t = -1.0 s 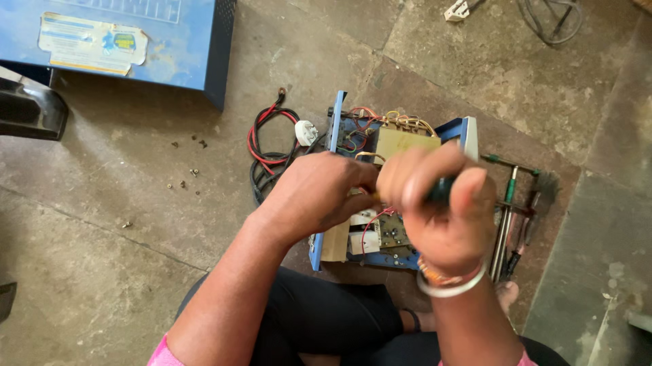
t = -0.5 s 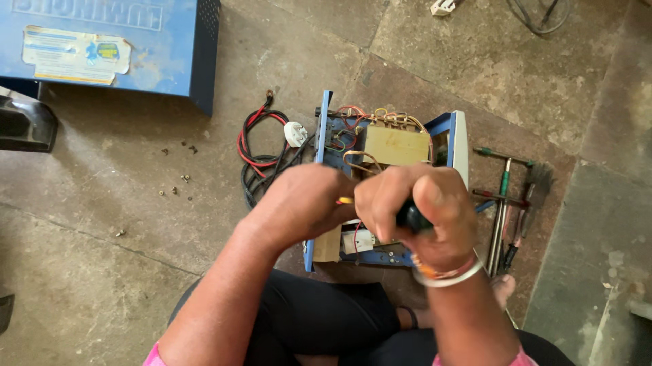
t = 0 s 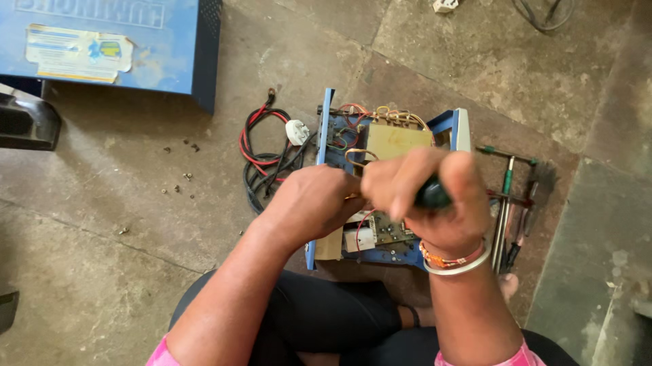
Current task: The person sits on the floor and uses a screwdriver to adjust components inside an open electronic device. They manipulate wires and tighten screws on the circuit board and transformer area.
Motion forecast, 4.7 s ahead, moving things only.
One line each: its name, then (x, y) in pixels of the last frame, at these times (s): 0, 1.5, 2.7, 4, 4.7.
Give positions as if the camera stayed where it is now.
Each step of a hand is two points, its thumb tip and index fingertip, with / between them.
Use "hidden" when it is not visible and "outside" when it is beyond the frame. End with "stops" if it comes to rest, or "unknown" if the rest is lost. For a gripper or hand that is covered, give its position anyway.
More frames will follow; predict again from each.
green-handled screwdriver: (428, 192) (423, 163) (432, 157) (367, 148) (363, 146)
left hand: (365, 202)/(355, 200) (350, 191)/(344, 192) (361, 197)/(356, 186) (347, 193)/(337, 177) (349, 192)/(338, 175)
right hand: (484, 160)/(411, 194) (450, 176)/(396, 143) (481, 153)/(391, 146) (358, 184)/(362, 159) (358, 184)/(363, 169)

